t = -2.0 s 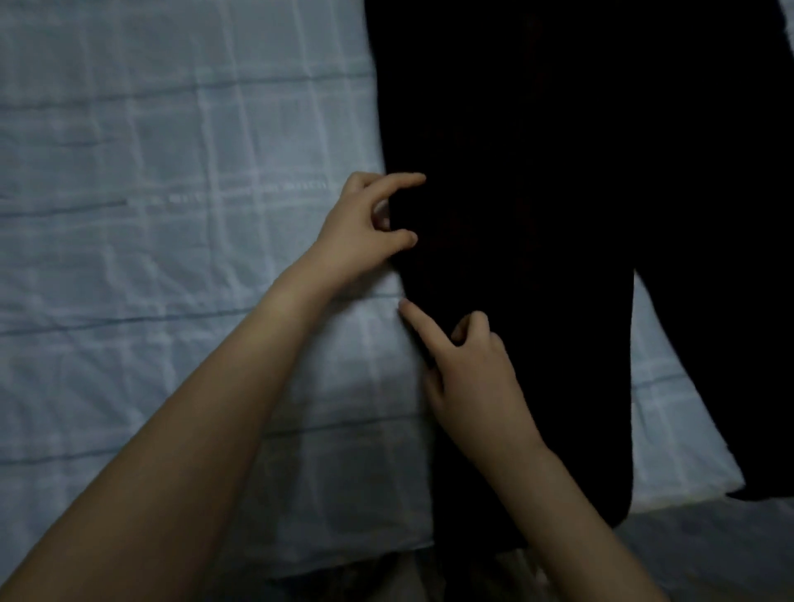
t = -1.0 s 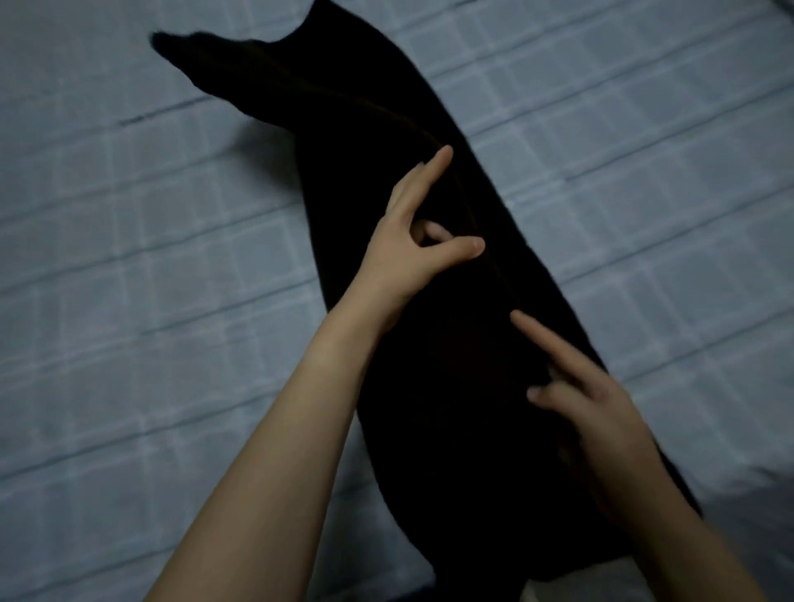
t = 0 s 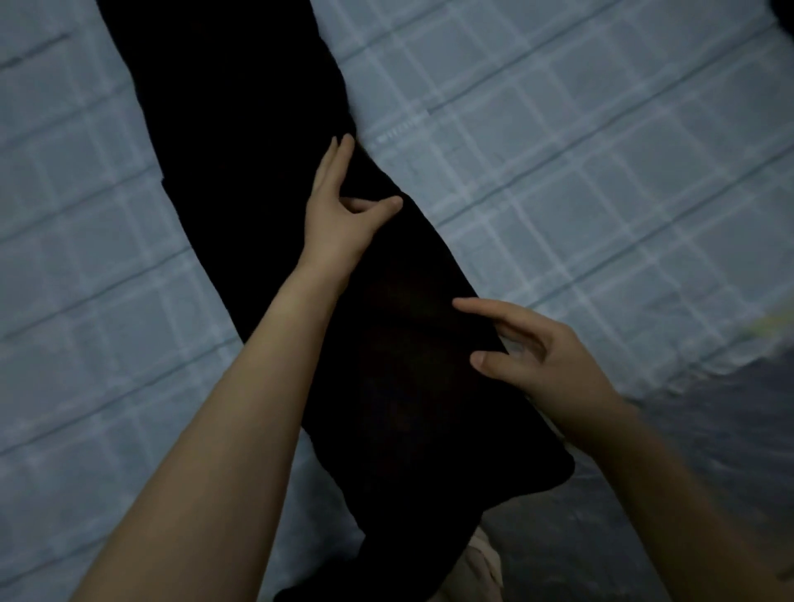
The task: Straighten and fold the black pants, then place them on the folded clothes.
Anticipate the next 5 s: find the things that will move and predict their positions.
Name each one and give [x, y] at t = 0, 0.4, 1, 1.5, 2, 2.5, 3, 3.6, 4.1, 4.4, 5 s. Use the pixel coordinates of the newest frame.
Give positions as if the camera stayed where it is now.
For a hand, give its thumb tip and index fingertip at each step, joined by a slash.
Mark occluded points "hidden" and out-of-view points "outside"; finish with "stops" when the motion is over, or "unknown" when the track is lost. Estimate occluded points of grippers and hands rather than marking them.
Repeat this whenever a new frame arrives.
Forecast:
black pants: [366, 279] [288, 242] [335, 289] [353, 339] [377, 353] [350, 319] [336, 268] [281, 186] [267, 130] [266, 119] [246, 111]
left hand: [397, 204]/[350, 141] [402, 226]/[358, 157] [388, 385]/[381, 331] [395, 454]/[371, 403] [421, 476]/[376, 423] [374, 407]/[338, 357] [325, 284]/[294, 248] [213, 86]/[184, 46] [182, 44]/[155, 1] [153, 0]/outside outside
right hand: [473, 362]/[456, 311] [463, 364]/[443, 325] [479, 433]/[470, 366] [539, 460]/[521, 392] [543, 469]/[534, 374] [437, 393]/[422, 328] [363, 268]/[350, 214] [260, 97]/[243, 55] [244, 5]/outside outside outside

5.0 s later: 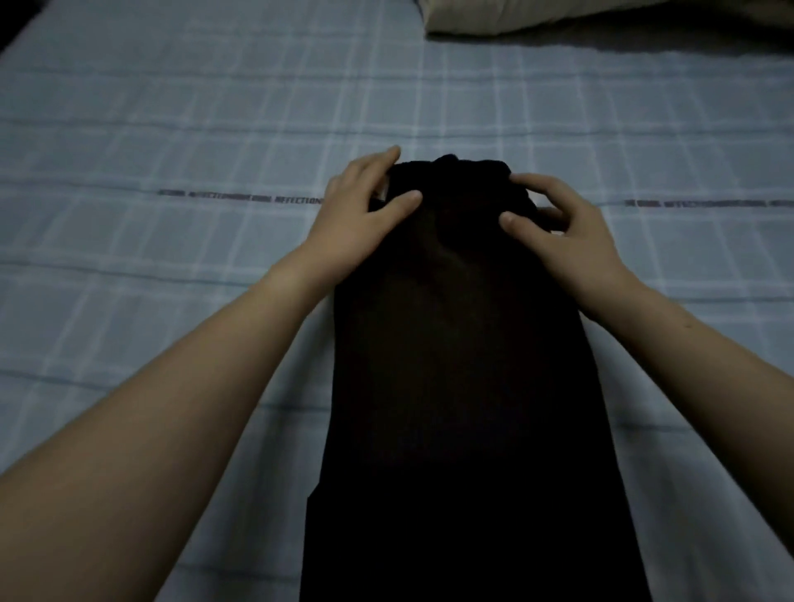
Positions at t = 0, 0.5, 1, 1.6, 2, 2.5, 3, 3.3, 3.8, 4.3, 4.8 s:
black pants: [462, 403] [456, 372] [446, 415] [467, 569] outside outside outside outside outside hidden outside
left hand: [413, 194]/[395, 150] [374, 172]/[353, 144] [440, 254]/[426, 201] [459, 552]/[443, 459] [430, 598]/[428, 512] outside outside unknown
right hand: [504, 214]/[509, 175] [482, 177]/[489, 117] [477, 249]/[482, 209] [482, 524]/[491, 425] outside/[519, 538] outside outside unknown

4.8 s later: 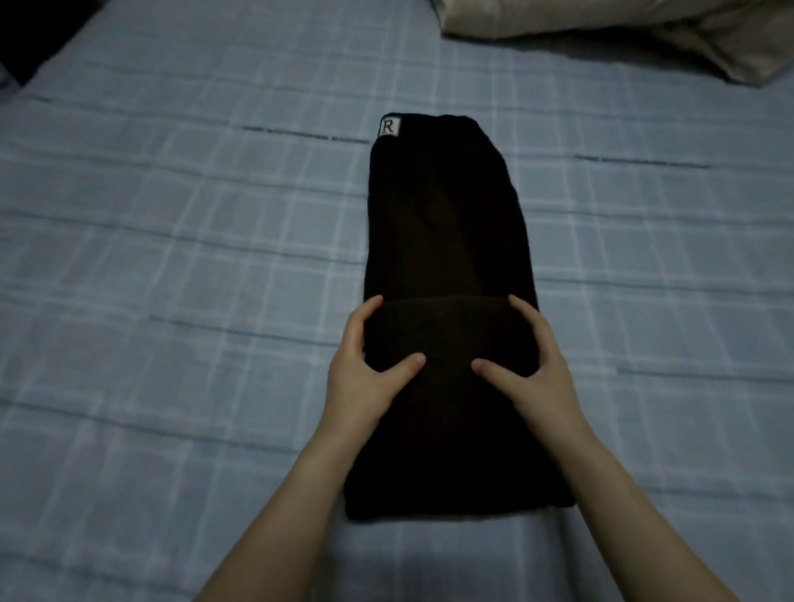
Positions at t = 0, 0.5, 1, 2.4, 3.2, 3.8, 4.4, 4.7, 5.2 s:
black pants: [449, 329] [449, 314] [459, 285] [448, 259] [443, 253] [444, 255] [442, 266] [448, 269] [450, 270]
left hand: [428, 353]/[388, 289] [419, 353]/[383, 297] [430, 259]/[399, 191] [420, 207]/[399, 169] [406, 167]/[402, 137] [405, 240]/[384, 197] [429, 280]/[421, 244] [429, 283]/[419, 244] [405, 388]/[378, 327]
right hand: [475, 359]/[506, 290] [474, 361]/[504, 298] [496, 268]/[534, 200] [484, 207]/[501, 164] [480, 166]/[480, 137] [479, 247]/[493, 201] [458, 278]/[463, 241] [471, 295]/[478, 255] [514, 378]/[522, 328]

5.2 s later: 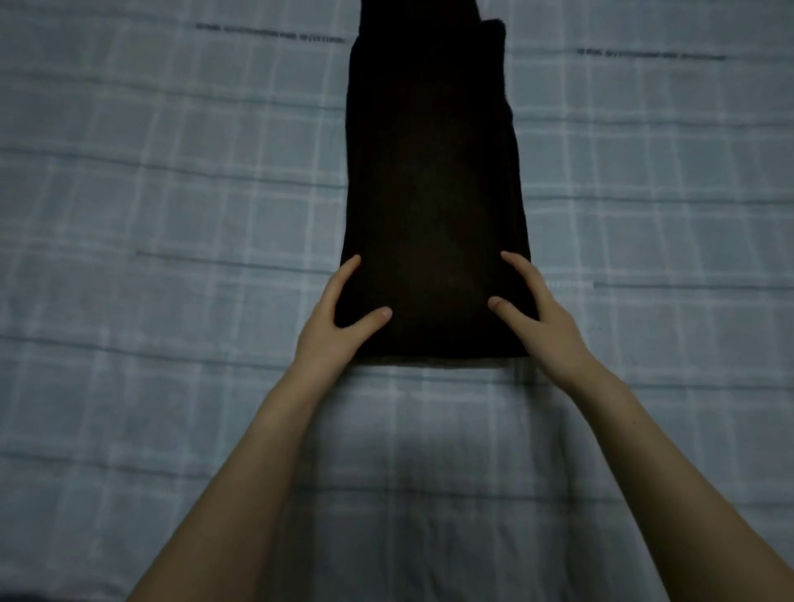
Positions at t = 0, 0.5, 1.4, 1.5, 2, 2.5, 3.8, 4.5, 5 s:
black pants: [432, 192] [438, 285] [464, 133] [456, 131] [446, 138] [448, 142] [486, 326] hidden hidden
left hand: [391, 311]/[362, 254] [363, 434]/[327, 366] [392, 64]/[358, 6] [388, 55]/[359, 8] [418, 92]/[406, 48] [413, 84]/[402, 51] [423, 309]/[387, 241] unknown
right hand: [493, 297]/[503, 249] [528, 427]/[543, 375] [543, 67]/outside [532, 49]/outside [474, 95]/[479, 51] [467, 82]/[470, 44] [557, 318]/[574, 263] unknown

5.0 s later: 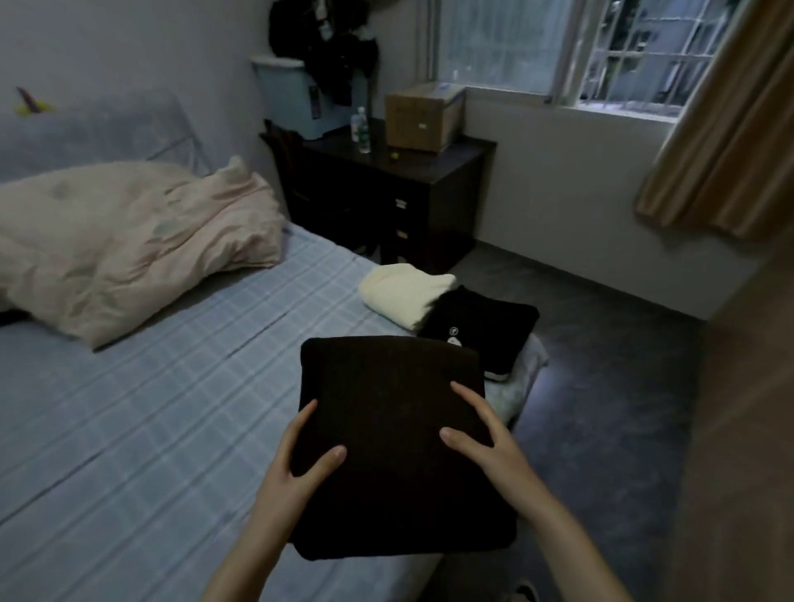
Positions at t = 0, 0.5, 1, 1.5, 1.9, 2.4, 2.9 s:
black pants: [397, 447] [573, 345] [529, 273] [480, 280] [481, 292] [473, 306] [477, 302]
left hand: [344, 444]/[318, 396] [543, 341]/[501, 323] [506, 280]/[474, 271] [475, 291]/[447, 292] [475, 303]/[448, 308] [475, 309]/[456, 304] [472, 300]/[454, 303]
right hand: [441, 431]/[451, 382] [604, 329]/[597, 300] [548, 258]/[539, 239] [487, 267]/[471, 255] [488, 280]/[471, 270] [473, 299]/[457, 291] [470, 292]/[454, 287]

